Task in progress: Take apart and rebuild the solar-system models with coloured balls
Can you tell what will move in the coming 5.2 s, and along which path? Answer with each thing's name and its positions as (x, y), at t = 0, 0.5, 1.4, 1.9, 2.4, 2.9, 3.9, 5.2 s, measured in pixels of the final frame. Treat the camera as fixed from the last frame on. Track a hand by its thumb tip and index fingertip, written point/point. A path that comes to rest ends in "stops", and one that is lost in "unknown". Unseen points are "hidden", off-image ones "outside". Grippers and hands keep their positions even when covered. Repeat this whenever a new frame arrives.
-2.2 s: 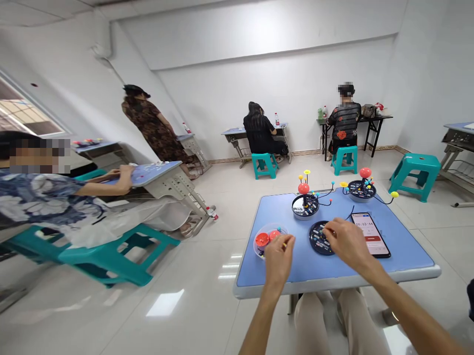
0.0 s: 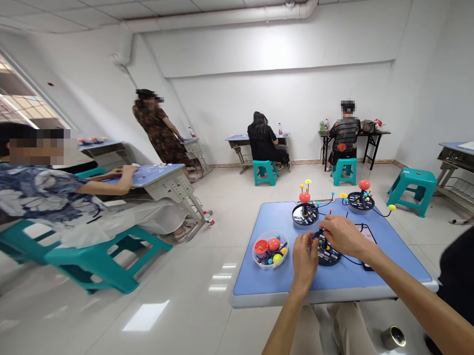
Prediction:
straight black plastic arm: (318, 234) (278, 249) (276, 273) (256, 279) hidden hidden hidden hidden
thin curved black rod: hidden (297, 247) (286, 246) (294, 223) hidden hidden hidden hidden
straight black plastic arm: (344, 256) (344, 256) (344, 256) (344, 256) (344, 256) (344, 256) hidden (318, 234)
left hand: (316, 239)/(316, 234) (272, 244)/(274, 247) (275, 281)/(280, 276) (256, 287)/(259, 286) (268, 251)/(265, 251) (317, 253)/(320, 250) (324, 246)/(327, 248) (317, 234)/(317, 233)
right hand: (327, 231)/(322, 236) (307, 246)/(296, 243) (284, 242)/(286, 258) (290, 220)/(290, 235) (277, 243)/(278, 244) (334, 230)/(331, 234) (330, 243)/(326, 245) (326, 232)/(319, 228)

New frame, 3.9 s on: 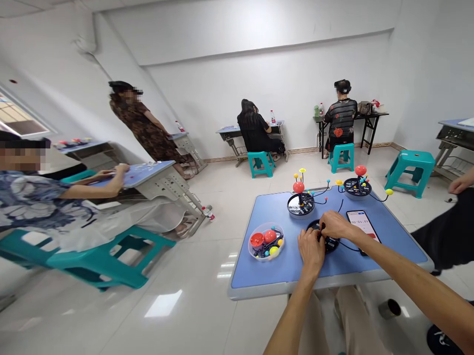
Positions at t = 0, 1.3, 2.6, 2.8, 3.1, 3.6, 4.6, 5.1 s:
straight black plastic arm: hidden (311, 225) (328, 279) (272, 265) (245, 251) hidden hidden hidden
thin curved black rod: (354, 249) hidden (364, 231) (362, 230) (282, 225) hidden hidden hidden
left hand: (320, 235)/(323, 236) (310, 225)/(310, 223) (312, 295)/(318, 291) (267, 278)/(270, 277) (250, 244)/(254, 244) (259, 239)/(261, 239) (320, 236)/(322, 234) (321, 236)/(322, 236)
right hand: (326, 232)/(322, 234) (319, 223)/(312, 219) (366, 243)/(363, 256) (364, 227)/(362, 238) (287, 236)/(289, 252) (273, 238)/(274, 240) (330, 228)/(324, 231) (327, 225)/(325, 231)

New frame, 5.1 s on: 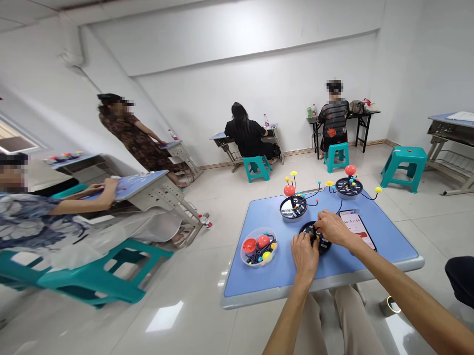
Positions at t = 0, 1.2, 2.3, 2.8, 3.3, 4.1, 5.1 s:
straight black plastic arm: hidden (282, 249) (286, 260) (293, 273) (260, 269) hidden hidden
thin curved black rod: (340, 207) (307, 224) (304, 222) (316, 230) (334, 200) hidden hidden
left hand: (314, 239)/(316, 238) (277, 256)/(278, 250) (289, 254)/(293, 252) (300, 264)/(303, 263) (257, 281)/(259, 281) (250, 251)/(252, 246) (325, 247)/(308, 227)
right hand: (320, 227)/(318, 233) (300, 252)/(293, 253) (298, 225)/(301, 237) (314, 230)/(315, 244) (326, 208)/(328, 221) (267, 244)/(267, 246) (316, 233)/(316, 238)

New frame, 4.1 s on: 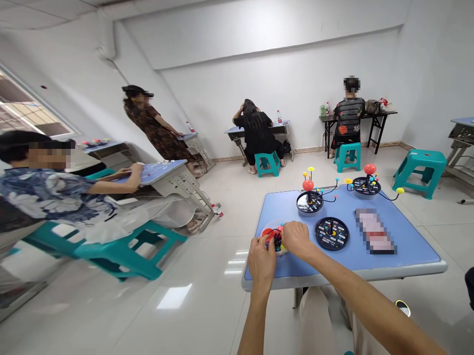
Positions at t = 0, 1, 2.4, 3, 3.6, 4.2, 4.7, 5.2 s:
straight black plastic arm: hidden hidden (346, 206) (351, 222) (334, 257) (348, 219) (333, 251) (332, 254)
left hand: (270, 239)/(270, 234) (341, 242)/(324, 222) (344, 245)/(321, 219) (340, 241)/(326, 222) (327, 272)/(331, 269) (324, 264)/(321, 258) unknown
right hand: (285, 233)/(285, 236) (333, 228)/(332, 232) (340, 203)/(342, 211) (346, 219)/(348, 226) (328, 259)/(330, 264) (336, 220)/(339, 226) (329, 252)/(329, 257) (330, 257)/(331, 263)

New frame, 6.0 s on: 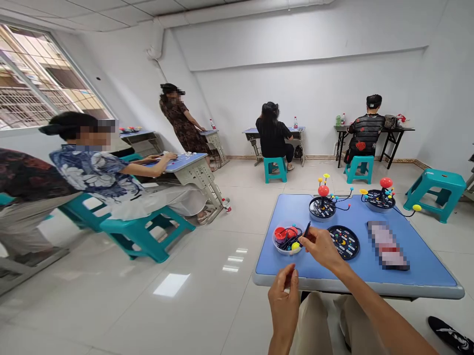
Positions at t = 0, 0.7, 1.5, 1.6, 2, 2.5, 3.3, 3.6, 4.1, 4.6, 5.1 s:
black round model base: (342, 243) (342, 243) (341, 243) (341, 243) (332, 245) (327, 244) stops
straight black plastic arm: (306, 232) (290, 229) hidden hidden hidden hidden hidden hidden hidden hidden hidden
left hand: (296, 271)/(295, 265) (275, 239)/(270, 235) (280, 255)/(274, 251) (275, 246)/(269, 243) (276, 239)/(274, 235) (277, 240)/(279, 236) (278, 245)/(277, 241) (324, 264)/(315, 252) (328, 258)/(318, 245) (329, 257)/(319, 242) (329, 257)/(319, 241)
right hand: (300, 238)/(300, 244) (290, 237)/(294, 240) (358, 237)/(359, 242) (357, 238)/(356, 242) (350, 240)/(349, 245) (336, 232)/(336, 235) (320, 224)/(319, 231) (330, 233)/(331, 236) (329, 235)/(329, 238) (332, 238)/(334, 245) (331, 239)/(332, 244)

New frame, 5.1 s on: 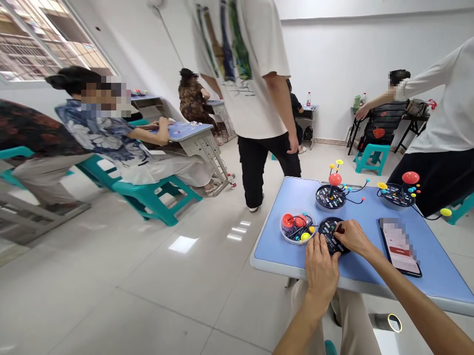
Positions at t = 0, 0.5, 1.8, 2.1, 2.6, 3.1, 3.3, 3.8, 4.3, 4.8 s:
black round model base: (334, 237) (339, 236) (334, 221) (336, 231) (339, 237) (342, 235) (342, 235) (338, 237) (341, 238) hidden
clear plastic bowl of parts: (298, 228) (298, 228) (298, 228) (298, 228) (298, 228) (298, 228) (298, 228) (297, 230) (337, 223) (340, 231)
left hand: (334, 251)/(325, 233) (337, 249)/(327, 233) (332, 236)/(329, 221) (338, 242)/(329, 219) (347, 245)/(333, 221) (325, 284)/(327, 270) (314, 299)/(319, 290) (286, 223)/(285, 221) (323, 221)/(324, 218) (330, 228)/(328, 225)
right hand: (338, 232)/(338, 238) (347, 220)/(345, 221) (333, 226)/(334, 229) (340, 218)/(339, 229) (323, 205)/(324, 213) (314, 235)/(315, 246) (331, 282)/(333, 302) (331, 222)/(327, 232) (356, 216)/(350, 219) (359, 226)/(352, 226)

